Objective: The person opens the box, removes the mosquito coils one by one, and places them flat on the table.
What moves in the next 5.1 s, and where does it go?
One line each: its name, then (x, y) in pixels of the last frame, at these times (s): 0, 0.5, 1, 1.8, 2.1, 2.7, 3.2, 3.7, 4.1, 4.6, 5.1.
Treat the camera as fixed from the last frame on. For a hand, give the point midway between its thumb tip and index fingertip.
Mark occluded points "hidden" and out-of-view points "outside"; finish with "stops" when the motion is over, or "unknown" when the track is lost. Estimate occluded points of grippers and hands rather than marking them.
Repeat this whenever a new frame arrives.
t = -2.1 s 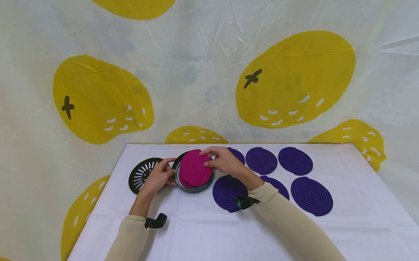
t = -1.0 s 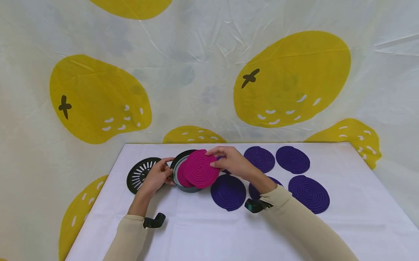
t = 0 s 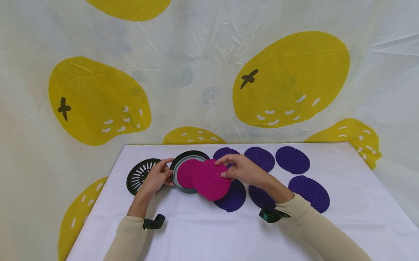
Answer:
pink mosquito coil: (212, 180) (217, 185) (221, 191) (227, 203) (227, 206) (228, 212) (227, 220) (228, 223) (229, 225) (229, 231) (229, 236)
right hand: (222, 172) (228, 177) (231, 183) (235, 193) (234, 196) (235, 199) (234, 207) (235, 209) (237, 212) (239, 219) (240, 222)

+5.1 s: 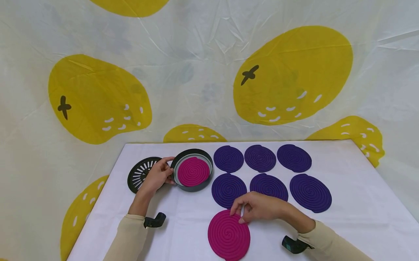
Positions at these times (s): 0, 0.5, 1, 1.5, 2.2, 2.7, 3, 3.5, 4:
right hand: (241, 221) (240, 220) (241, 218) (238, 205) (231, 187) (222, 174) (217, 170) (206, 168) (197, 166)

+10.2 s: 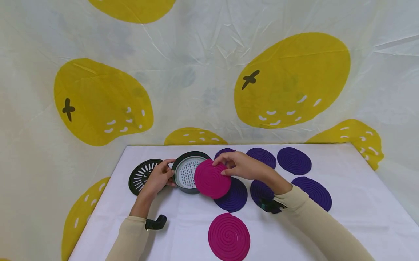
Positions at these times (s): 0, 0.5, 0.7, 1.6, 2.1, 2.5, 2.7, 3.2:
pink mosquito coil: (213, 179) (223, 184) (227, 186) (241, 192) (250, 197) (257, 205) (260, 208) (268, 215)
right hand: (221, 171) (231, 176) (234, 177) (248, 180) (256, 186) (263, 192) (267, 196) (276, 206)

